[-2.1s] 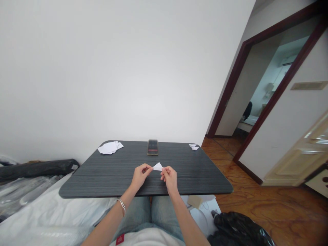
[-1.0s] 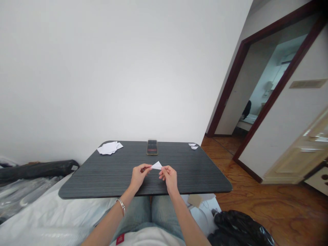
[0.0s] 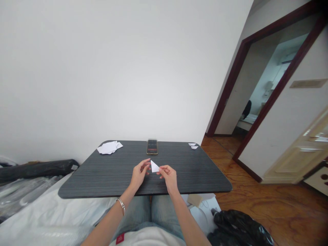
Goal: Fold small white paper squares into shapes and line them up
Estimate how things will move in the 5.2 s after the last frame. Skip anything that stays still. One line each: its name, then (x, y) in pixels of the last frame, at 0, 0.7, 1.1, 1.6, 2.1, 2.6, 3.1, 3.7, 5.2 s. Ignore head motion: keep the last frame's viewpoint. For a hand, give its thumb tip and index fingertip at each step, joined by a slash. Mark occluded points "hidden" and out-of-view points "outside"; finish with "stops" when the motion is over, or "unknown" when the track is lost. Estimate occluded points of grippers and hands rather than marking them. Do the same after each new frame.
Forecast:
left hand: (149, 166)/(151, 160) (151, 167)/(152, 165) (152, 167)/(153, 166) (153, 168)/(154, 167) (153, 169)/(154, 166) (156, 174)/(157, 168) (154, 171)/(156, 165) (153, 171)/(156, 167) (156, 173)/(153, 174)
right hand: (160, 168)/(160, 168) (155, 172)/(155, 172) (155, 172)/(154, 172) (155, 172)/(153, 173) (159, 171)/(159, 172) (157, 170)/(159, 172) (157, 170)/(158, 170) (158, 171)/(157, 170) (160, 168)/(159, 168)

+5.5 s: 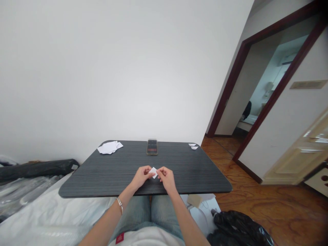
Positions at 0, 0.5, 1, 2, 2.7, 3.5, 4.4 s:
left hand: (156, 174)/(153, 174) (154, 169)/(154, 173) (153, 167)/(154, 171) (155, 170)/(153, 173) (157, 173)/(153, 178) (153, 169)/(150, 176) (150, 165)/(154, 168)

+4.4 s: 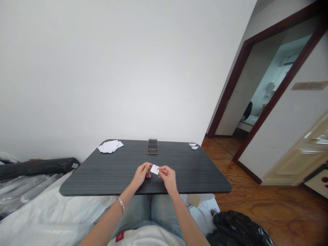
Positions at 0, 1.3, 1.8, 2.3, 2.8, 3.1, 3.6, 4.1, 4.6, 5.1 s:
left hand: (151, 164)/(154, 168) (148, 162)/(154, 168) (149, 163)/(153, 167) (152, 165)/(154, 169) (153, 168)/(155, 166) (155, 169)/(152, 176) (156, 173)/(154, 174) (155, 169)/(155, 176) (156, 173)/(156, 163) (155, 172)/(159, 169)

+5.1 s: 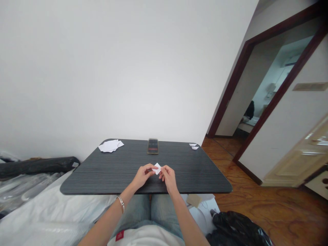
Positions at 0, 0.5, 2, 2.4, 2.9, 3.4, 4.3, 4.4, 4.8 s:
left hand: (156, 172)/(159, 169) (156, 173)/(160, 168) (156, 171)/(159, 168) (158, 174)/(160, 169) (155, 171)/(156, 170) (155, 170)/(155, 172) (155, 170)/(152, 170) (155, 170)/(153, 168) (153, 167)/(151, 166)

